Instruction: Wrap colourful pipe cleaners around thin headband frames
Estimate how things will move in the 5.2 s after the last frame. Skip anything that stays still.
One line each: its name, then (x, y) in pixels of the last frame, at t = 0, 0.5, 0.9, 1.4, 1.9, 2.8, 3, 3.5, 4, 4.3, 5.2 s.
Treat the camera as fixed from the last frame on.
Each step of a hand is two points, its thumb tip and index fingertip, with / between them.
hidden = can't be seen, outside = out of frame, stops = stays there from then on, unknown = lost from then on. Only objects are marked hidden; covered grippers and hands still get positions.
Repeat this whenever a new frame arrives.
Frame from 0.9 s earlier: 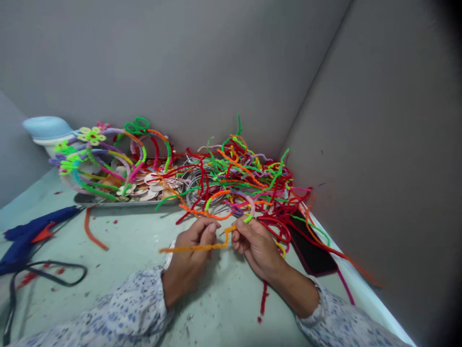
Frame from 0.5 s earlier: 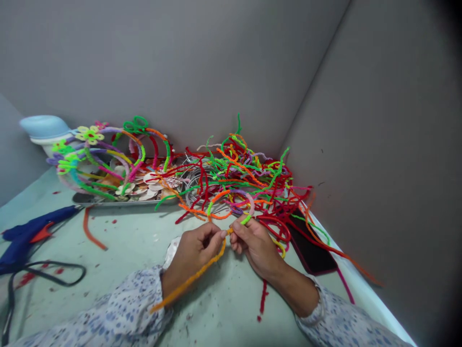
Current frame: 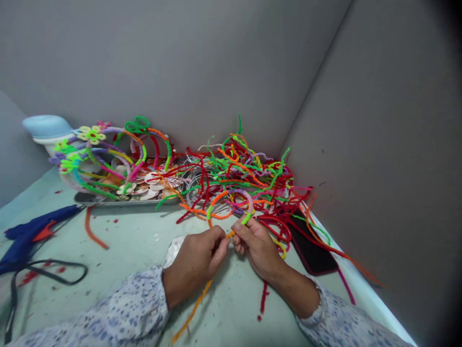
multicoloured wrapped headband: (234, 191) (232, 187) (232, 188) (238, 188) (245, 173) (242, 172) (241, 173) (239, 174) (236, 180) (234, 182) (229, 193)
yellow-orange pipe cleaner: (206, 288) (228, 235) (229, 236) (231, 228) (225, 227) (225, 227) (219, 224) (217, 220) (216, 219) (216, 219) (220, 223)
left hand: (226, 242)/(222, 250) (224, 243)/(221, 251) (222, 246)/(221, 253) (223, 236)/(221, 231) (237, 257)/(243, 265) (222, 226)/(221, 240) (220, 227)/(221, 240) (222, 227)/(224, 233) (221, 231)/(223, 233) (221, 231)/(224, 233) (222, 237)/(227, 235)
right hand: (235, 223)/(235, 231) (235, 224)/(236, 232) (235, 223)/(236, 233) (242, 217)/(241, 225) (244, 217)/(242, 219) (237, 221)/(232, 229) (236, 222)/(231, 230) (238, 220)/(232, 228) (237, 220)/(232, 236) stops

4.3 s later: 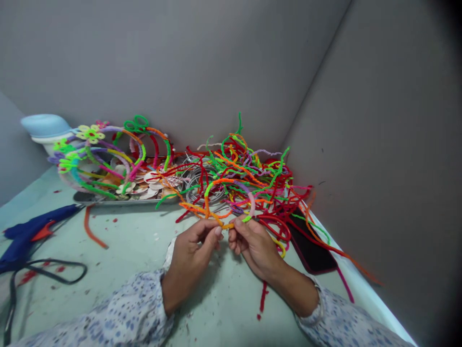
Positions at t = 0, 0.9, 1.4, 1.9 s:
multicoloured wrapped headband: (233, 181) (228, 192) stops
left hand: (221, 230)/(223, 232) (221, 236)/(226, 234) (221, 236)/(224, 231) (217, 240)/(228, 238)

